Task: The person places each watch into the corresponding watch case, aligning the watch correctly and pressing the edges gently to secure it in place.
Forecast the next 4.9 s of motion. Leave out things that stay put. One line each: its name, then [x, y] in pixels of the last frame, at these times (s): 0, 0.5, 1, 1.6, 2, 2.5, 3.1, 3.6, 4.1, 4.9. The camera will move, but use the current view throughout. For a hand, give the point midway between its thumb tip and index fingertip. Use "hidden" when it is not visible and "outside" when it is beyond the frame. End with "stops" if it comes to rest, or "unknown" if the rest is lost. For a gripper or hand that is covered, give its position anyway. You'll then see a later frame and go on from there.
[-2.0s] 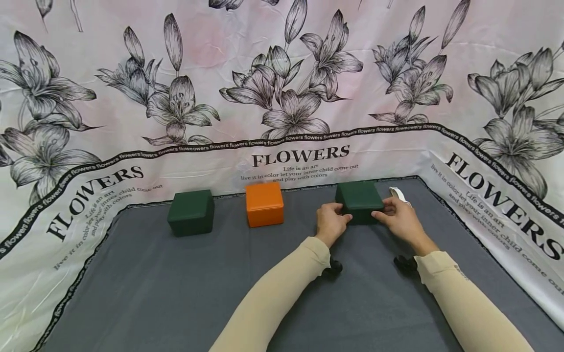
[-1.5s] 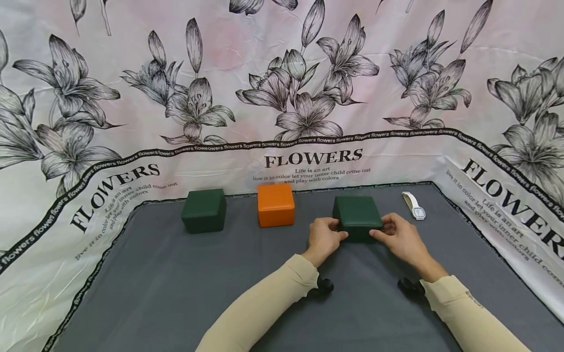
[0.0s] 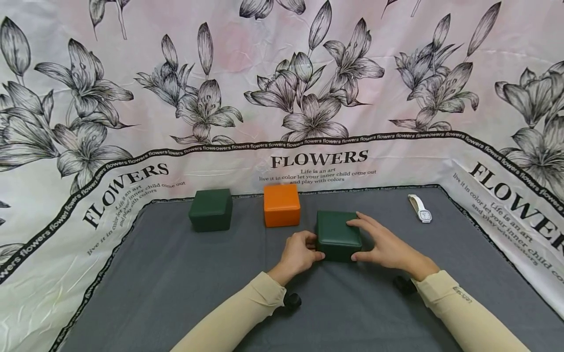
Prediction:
right hand: [352, 239] [350, 239] [350, 233] [351, 219] [351, 217] [351, 216] [355, 212] [355, 203] [355, 192] [372, 191]

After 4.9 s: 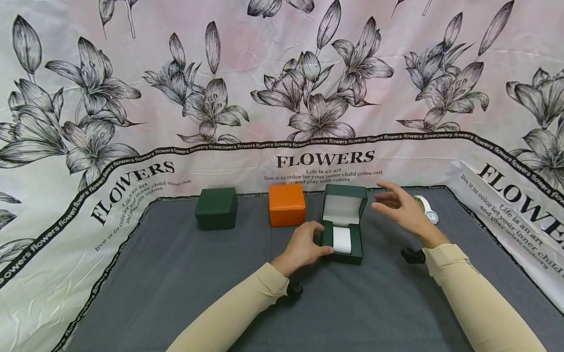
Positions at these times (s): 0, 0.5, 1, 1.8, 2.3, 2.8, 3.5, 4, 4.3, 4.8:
white wristwatch: [430, 215] [430, 215] [430, 212] [429, 214] [422, 214] [403, 212] [384, 222] [363, 232] [349, 235] [332, 231]
white watch cushion: [342, 241] [342, 241] [342, 241] [342, 240] [343, 236] [343, 234] [342, 236] [340, 239] [335, 239] [323, 233]
left hand: [332, 238] [342, 236] [345, 237] [347, 237] [348, 234] [347, 233] [346, 234] [342, 235] [337, 235] [324, 231]
right hand: [379, 192] [412, 197] [424, 206] [432, 212] [428, 215] [410, 212] [390, 221] [371, 230] [356, 232] [340, 228]

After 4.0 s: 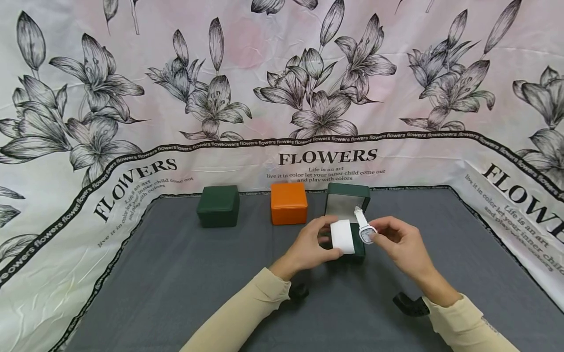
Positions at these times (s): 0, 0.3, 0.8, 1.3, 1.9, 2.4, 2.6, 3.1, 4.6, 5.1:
white wristwatch: [367, 232] [353, 235] [337, 231] [334, 227] [329, 229] [327, 235] [329, 241] stops
white watch cushion: [342, 238] [337, 238] [325, 232] [323, 230] [319, 229] [319, 230] [322, 234] [325, 236] [322, 238] [324, 242]
left hand: [344, 234] [339, 234] [326, 229] [323, 228] [321, 228] [319, 227] [320, 231] [324, 234] [325, 238] [326, 240]
right hand: [374, 229] [359, 231] [343, 227] [341, 224] [336, 228] [335, 231] [335, 234] [334, 235] [328, 243] [329, 242]

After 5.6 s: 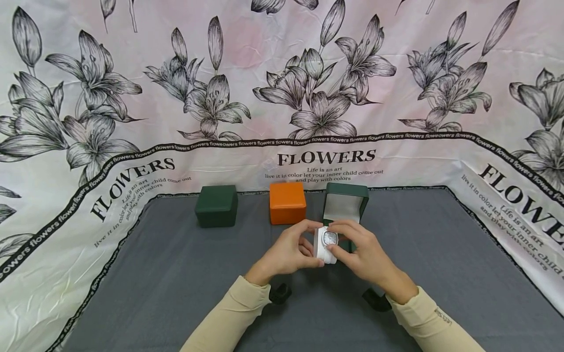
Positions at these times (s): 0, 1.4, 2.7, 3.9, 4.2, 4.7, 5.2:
white wristwatch: [329, 239] [338, 234] [345, 233] [343, 237] stops
white watch cushion: [325, 245] [335, 238] [342, 238] [341, 243] stops
left hand: [327, 243] [336, 234] [345, 237] [330, 239] stops
right hand: [331, 239] [344, 237] [349, 236] [372, 204] [371, 196] [368, 191] [369, 195]

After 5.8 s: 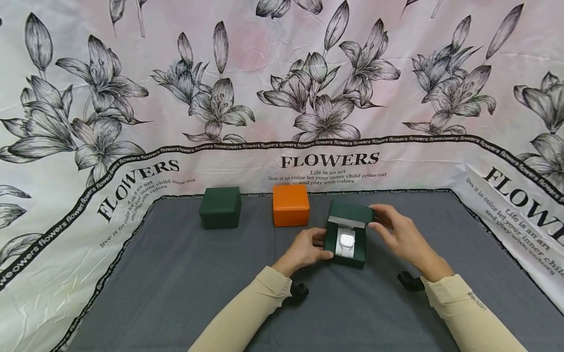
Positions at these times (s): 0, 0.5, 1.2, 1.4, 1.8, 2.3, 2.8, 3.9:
dark green watch box: [347, 236] [347, 240] [347, 238] [347, 238] [346, 237] [347, 237] [348, 224] [346, 201]
left hand: [334, 242] [334, 243] [335, 242] [334, 242] [334, 242] [334, 242] [337, 228] [338, 209]
right hand: [374, 216] [374, 228] [370, 248] [369, 251] [369, 250] [368, 241] [369, 225] [366, 202]

